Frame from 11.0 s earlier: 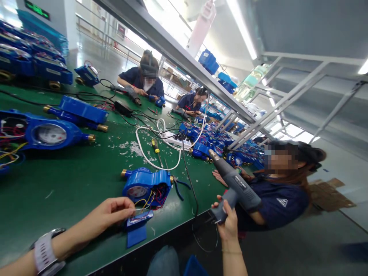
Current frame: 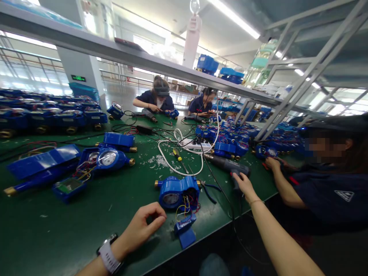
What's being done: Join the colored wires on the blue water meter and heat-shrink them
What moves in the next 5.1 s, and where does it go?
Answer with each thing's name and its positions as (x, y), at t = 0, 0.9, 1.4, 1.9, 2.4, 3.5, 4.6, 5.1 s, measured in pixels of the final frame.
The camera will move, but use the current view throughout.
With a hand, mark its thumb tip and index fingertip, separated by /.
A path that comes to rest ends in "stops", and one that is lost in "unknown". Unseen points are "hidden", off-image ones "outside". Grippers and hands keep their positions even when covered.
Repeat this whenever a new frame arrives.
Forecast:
left hand: (165, 216)/(163, 222) (182, 218)/(182, 222) (179, 220)/(181, 222) (178, 217)/(177, 224) (178, 217)/(177, 224) (179, 220)/(179, 226) (177, 217)/(177, 224) (176, 216)/(175, 222)
right hand: (234, 171)/(237, 170) (184, 216)/(179, 221) (185, 217)/(181, 214) (188, 214)/(186, 219) (184, 216)/(180, 221) (186, 219)/(183, 223) (189, 205)/(187, 211) (189, 214)/(187, 214)

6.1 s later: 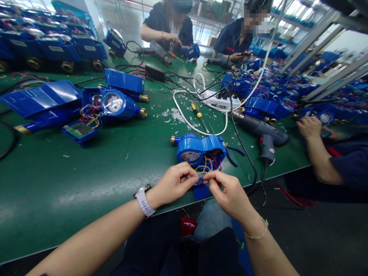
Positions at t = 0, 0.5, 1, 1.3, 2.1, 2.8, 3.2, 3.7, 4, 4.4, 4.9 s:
right hand: (210, 180)/(203, 181) (209, 177)/(206, 180) (209, 176)/(207, 180) (202, 177)/(201, 181) (201, 180)/(198, 180) (207, 179)/(202, 178) (202, 180)/(202, 185) (206, 174)/(204, 174) (205, 181)/(200, 180) (203, 180)/(200, 184) (203, 178)/(202, 183)

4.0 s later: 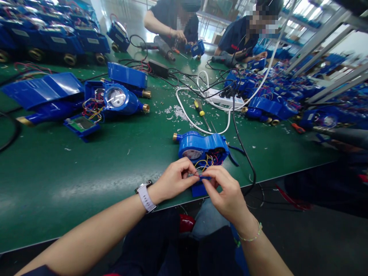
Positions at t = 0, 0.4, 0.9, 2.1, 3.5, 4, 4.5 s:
right hand: (207, 179)/(202, 178) (205, 178)/(201, 182) (205, 176)/(204, 181) (203, 179)/(203, 187) (204, 177)/(203, 183) (205, 177)/(200, 181) (203, 177)/(197, 179)

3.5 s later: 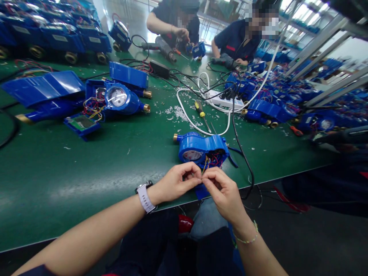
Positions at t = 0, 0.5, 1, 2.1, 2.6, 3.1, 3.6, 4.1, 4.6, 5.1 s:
left hand: (203, 180)/(199, 180) (202, 179)/(197, 181) (199, 178)/(195, 181) (197, 172)/(193, 176) (201, 178)/(197, 180) (200, 176)/(196, 178) (197, 184)/(196, 182) (196, 185)/(195, 180) (195, 178)/(193, 178) (201, 179)/(199, 180)

